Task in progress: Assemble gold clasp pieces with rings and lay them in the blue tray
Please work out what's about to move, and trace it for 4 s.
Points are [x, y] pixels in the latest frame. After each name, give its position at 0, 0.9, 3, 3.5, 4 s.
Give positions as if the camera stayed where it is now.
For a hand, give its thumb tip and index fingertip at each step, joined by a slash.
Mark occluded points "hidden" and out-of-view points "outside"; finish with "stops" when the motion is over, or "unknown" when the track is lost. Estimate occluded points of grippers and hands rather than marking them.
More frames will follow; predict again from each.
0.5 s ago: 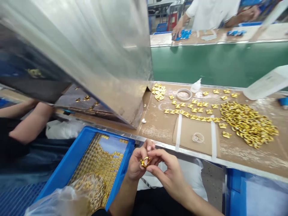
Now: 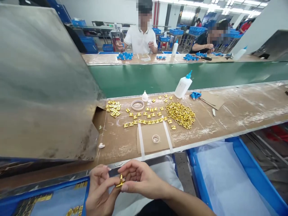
gold clasp with ring: [120, 182] [146, 165] [155, 102] hidden hidden
left hand: [120, 180]/[121, 183] [118, 166]/[122, 167] unknown
right hand: [119, 196]/[118, 174] [148, 171]/[145, 156] [154, 107]/[154, 104] [158, 108]/[158, 105] [171, 121]/[165, 119]

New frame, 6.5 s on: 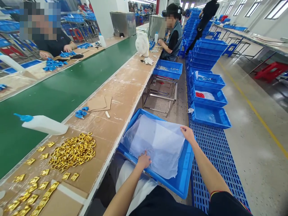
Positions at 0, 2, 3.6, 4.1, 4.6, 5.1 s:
thin white liner sheet: [155, 143] outside hidden hidden hidden hidden
left hand: [151, 162]/[150, 159] [118, 194]/[121, 183] [111, 190]/[113, 188] [192, 198]/[175, 195] outside outside
right hand: [177, 127]/[178, 126] [131, 194]/[125, 178] outside outside outside unknown

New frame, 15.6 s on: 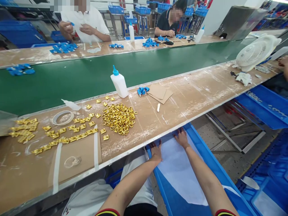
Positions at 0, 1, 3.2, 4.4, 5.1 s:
thin white liner sheet: [184, 171] [185, 177] [167, 165] stops
left hand: [161, 162]/[160, 141] [161, 159]/[159, 140] [25, 162]/[41, 155] [84, 135]/[88, 134] [88, 134]/[92, 130]
right hand: [175, 134]/[177, 128] [207, 199]/[215, 197] [98, 146]/[101, 138] [95, 132]/[93, 132] [95, 132]/[92, 131]

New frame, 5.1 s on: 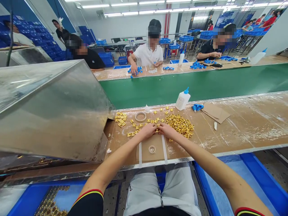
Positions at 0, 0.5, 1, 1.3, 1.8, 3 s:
gold clasp piece: hidden hidden [157, 128] [157, 122] [216, 175] hidden
gold clasp piece: hidden hidden [159, 127] [205, 134] [223, 202] hidden
left hand: [155, 132]/[157, 131] [154, 132]/[157, 131] [154, 130]/[155, 130] [159, 125]/[160, 124] [213, 176]/[214, 176] unknown
right hand: [159, 133]/[156, 131] [159, 132]/[155, 130] [160, 129]/[156, 127] [202, 137]/[201, 129] [217, 198]/[216, 198] [205, 161]/[201, 161]

